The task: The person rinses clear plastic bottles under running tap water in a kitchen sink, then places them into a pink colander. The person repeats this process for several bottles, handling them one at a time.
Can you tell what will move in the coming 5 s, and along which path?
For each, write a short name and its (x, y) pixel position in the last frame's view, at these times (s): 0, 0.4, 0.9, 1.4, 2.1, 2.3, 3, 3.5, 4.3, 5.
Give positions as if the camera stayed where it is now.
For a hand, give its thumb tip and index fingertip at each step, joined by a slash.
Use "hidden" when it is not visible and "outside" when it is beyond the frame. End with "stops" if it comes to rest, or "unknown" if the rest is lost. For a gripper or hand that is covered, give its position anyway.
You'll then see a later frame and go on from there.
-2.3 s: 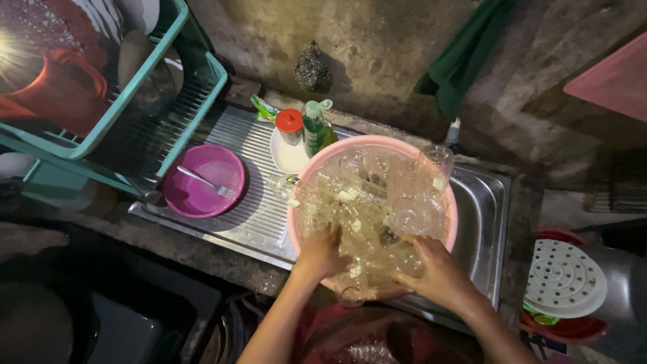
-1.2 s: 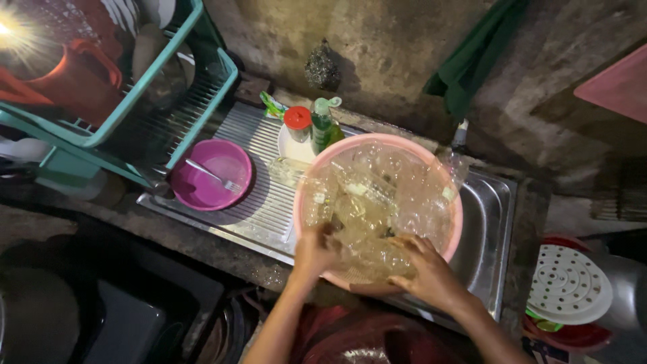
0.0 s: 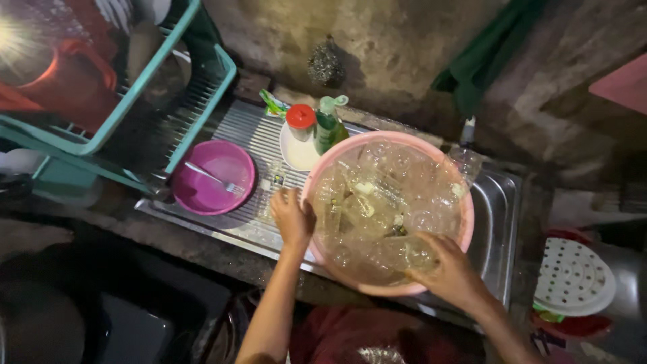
clear plastic bottle: (402, 255) (417, 255) (413, 254) (410, 253) (399, 266) (397, 267) (394, 266) (366, 256) hidden hidden
left hand: (307, 202)/(300, 189) (389, 294)/(389, 285) (382, 284)/(395, 276) (375, 279)/(372, 274) (357, 259)/(358, 249) (359, 255)/(356, 249) (345, 243)/(352, 226) (332, 242)/(342, 233) (362, 268)/(362, 246) (361, 270)/(362, 248)
right hand: (409, 273)/(419, 230) (417, 274)/(430, 233) (421, 277)/(433, 233) (423, 277)/(438, 235) (409, 290)/(417, 245) (407, 292)/(414, 248) (403, 292)/(404, 244) (381, 261)/(371, 245) (409, 271)/(412, 261) (360, 281)/(370, 271)

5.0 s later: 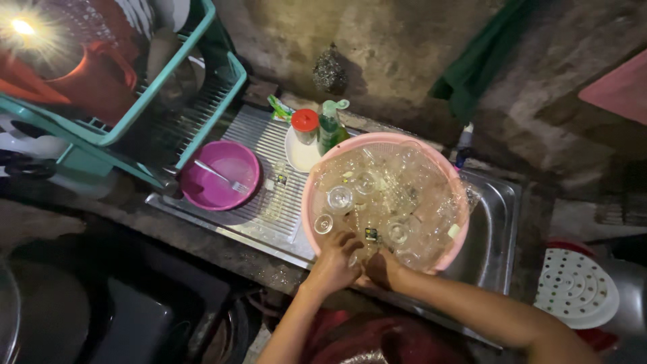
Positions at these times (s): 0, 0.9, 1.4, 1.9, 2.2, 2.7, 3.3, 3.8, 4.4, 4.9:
tall clear plastic bottle: hidden hidden hidden hidden hidden hidden (384, 228) (502, 254) (459, 274) (454, 276)
left hand: (359, 265)/(361, 244) (352, 269)/(358, 249) (350, 271)/(357, 246) (368, 254)/(372, 243) (378, 266)/(375, 255) (378, 266)/(376, 251) (379, 269)/(375, 253) (389, 276)/(382, 246) (399, 277)/(386, 240) (402, 283)/(391, 241)
right hand: (359, 280)/(369, 271) (369, 279)/(368, 260) (386, 276)/(373, 251) (390, 261)/(386, 255) (377, 246)/(371, 245) (360, 234)/(365, 226) (372, 237)/(370, 218) (536, 240)/(539, 222) (481, 281)/(492, 268) (469, 286)/(472, 275)

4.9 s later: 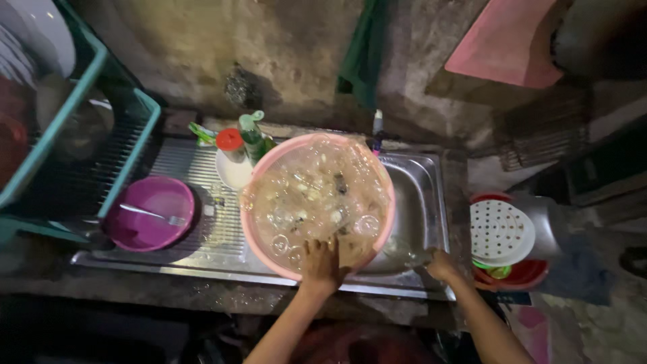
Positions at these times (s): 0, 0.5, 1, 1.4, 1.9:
clear plastic bottle: (366, 226) (366, 230) (398, 222) (454, 215) (426, 228)
clear plastic bottle: hidden (316, 241) (357, 254) (437, 255) (401, 245)
left hand: (350, 271)/(332, 235) (344, 272)/(328, 238) (367, 270)/(346, 229) (446, 283)/(444, 241) (418, 271)/(424, 258)
right hand: (419, 259)/(419, 248) (358, 243)/(356, 222) (401, 227)/(402, 199) (466, 225)/(483, 212) (420, 243)/(432, 227)

